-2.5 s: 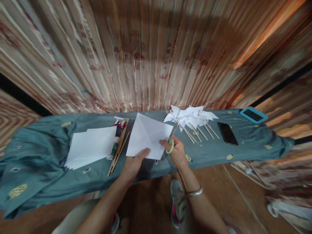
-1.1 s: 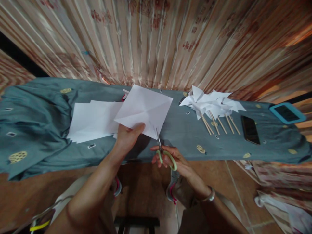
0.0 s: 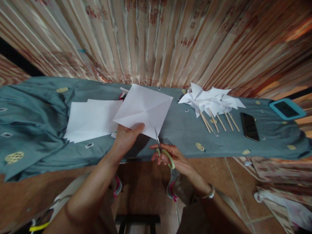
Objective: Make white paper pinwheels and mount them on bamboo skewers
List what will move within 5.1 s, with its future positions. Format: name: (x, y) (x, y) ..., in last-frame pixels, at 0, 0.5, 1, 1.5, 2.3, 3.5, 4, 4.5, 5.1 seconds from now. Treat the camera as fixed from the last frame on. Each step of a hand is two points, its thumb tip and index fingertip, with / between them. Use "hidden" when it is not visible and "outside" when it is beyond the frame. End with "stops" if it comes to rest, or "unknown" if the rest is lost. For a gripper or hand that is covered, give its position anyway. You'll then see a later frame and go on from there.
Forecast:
creased white paper square: (145, 110) (145, 111) (144, 111) (144, 111) (149, 115) (151, 118) (152, 119) (152, 119) (150, 117)
left hand: (145, 123)/(140, 115) (145, 124)/(140, 115) (144, 124)/(140, 114) (144, 124)/(139, 115) (148, 128)/(144, 118) (150, 131)/(145, 121) (150, 132)/(145, 120) (151, 133)/(147, 122) (149, 130)/(144, 121)

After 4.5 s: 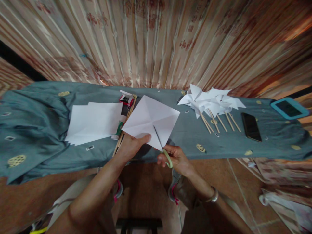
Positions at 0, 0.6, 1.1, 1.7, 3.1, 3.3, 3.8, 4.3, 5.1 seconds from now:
creased white paper square: (152, 121) (149, 119) (157, 129) (172, 129) (146, 114) stops
scissors with pale green handles: (162, 148) (162, 151) (197, 128) (199, 126) (163, 152) stops
left hand: (151, 135)/(146, 124) (148, 131)/(144, 123) (151, 140)/(148, 128) (146, 125)/(155, 128) (134, 116)/(134, 112) (136, 117)/(136, 113) (136, 118)/(137, 113) (136, 118)/(137, 113) (133, 117)/(134, 112)
right hand: (155, 160)/(154, 156) (157, 161)/(152, 156) (194, 131)/(185, 127) (186, 129)/(186, 125) (160, 162)/(153, 155) stops

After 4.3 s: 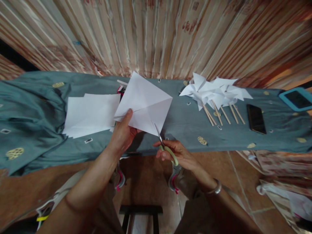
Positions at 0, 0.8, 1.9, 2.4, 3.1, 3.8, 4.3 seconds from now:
creased white paper square: (146, 107) (144, 106) (147, 104) (146, 105) (155, 110) (154, 110) (157, 111)
left hand: (134, 109)/(135, 104) (131, 109)/(132, 103) (135, 108)/(137, 104) (136, 107)/(136, 104) (143, 112)/(141, 104) (143, 112)/(143, 106) (145, 114)/(144, 109)
right hand: (159, 154)/(153, 148) (158, 155)/(153, 149) (162, 156)/(157, 146) (161, 156)/(158, 147) (162, 154)/(158, 145) (161, 153)/(158, 145) (160, 154)/(160, 148)

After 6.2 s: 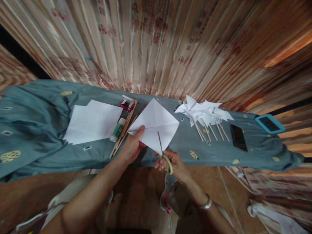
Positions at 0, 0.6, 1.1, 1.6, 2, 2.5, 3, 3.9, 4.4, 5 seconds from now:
creased white paper square: (156, 126) (157, 140) (160, 151) (160, 144) (163, 131) (149, 126) (138, 118) (143, 120) stops
scissors with pale green handles: (162, 154) (195, 138) (183, 140) (182, 138) (186, 133) (174, 134) (157, 156) stops
left hand: (147, 126)/(145, 122) (147, 133)/(147, 129) (152, 142)/(150, 138) (154, 145)/(151, 140) (148, 131)/(154, 130) (144, 128)/(145, 123) (131, 121)/(135, 119) (134, 123)/(139, 122) stops
right hand: (156, 163)/(154, 159) (188, 143)/(185, 137) (173, 151)/(173, 143) (172, 143)/(173, 138) (175, 135)/(177, 132) (166, 135)/(164, 135) (155, 163)/(150, 162) (154, 161)/(149, 160) (152, 163)/(149, 161) (151, 164)/(151, 161)

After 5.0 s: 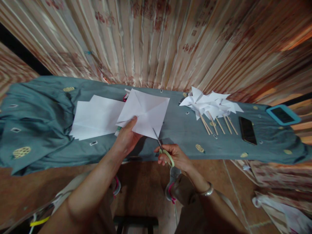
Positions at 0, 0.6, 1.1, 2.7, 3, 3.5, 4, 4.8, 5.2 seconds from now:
creased white paper square: (145, 113) (146, 114) (150, 117) (151, 119) (151, 119) (153, 120) stops
left hand: (137, 117)/(142, 115) (139, 117)/(143, 116) (144, 121)/(146, 116) (145, 123)/(148, 119) (145, 122)/(148, 120) (148, 123)/(150, 122) stops

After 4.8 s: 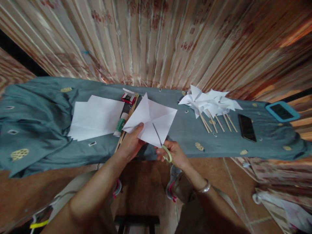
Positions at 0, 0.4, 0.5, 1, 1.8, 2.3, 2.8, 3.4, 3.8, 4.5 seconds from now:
creased white paper square: (151, 120) (151, 120) (151, 120) (140, 114) (162, 125) (153, 121) (149, 119) (137, 111) (144, 115) (145, 116)
scissors with pale green handles: (162, 145) (162, 145) (162, 145) (175, 145) (186, 125) (176, 121) (172, 127) (164, 150) stops
left hand: (146, 123)/(148, 121) (146, 124)/(148, 121) (146, 123)/(148, 121) (131, 117)/(134, 113) (141, 118)/(154, 121) (150, 122)/(152, 118) (145, 119)/(147, 115) (129, 112)/(133, 107) (136, 115)/(142, 111) (138, 116)/(143, 113)
right hand: (154, 153)/(157, 153) (154, 153)/(156, 153) (154, 152)/(156, 154) (176, 151)/(167, 148) (175, 126)/(173, 124) (166, 124)/(166, 122) (162, 130)/(165, 130) (163, 156)/(155, 154) (162, 158)/(155, 153) (160, 159)/(154, 154)

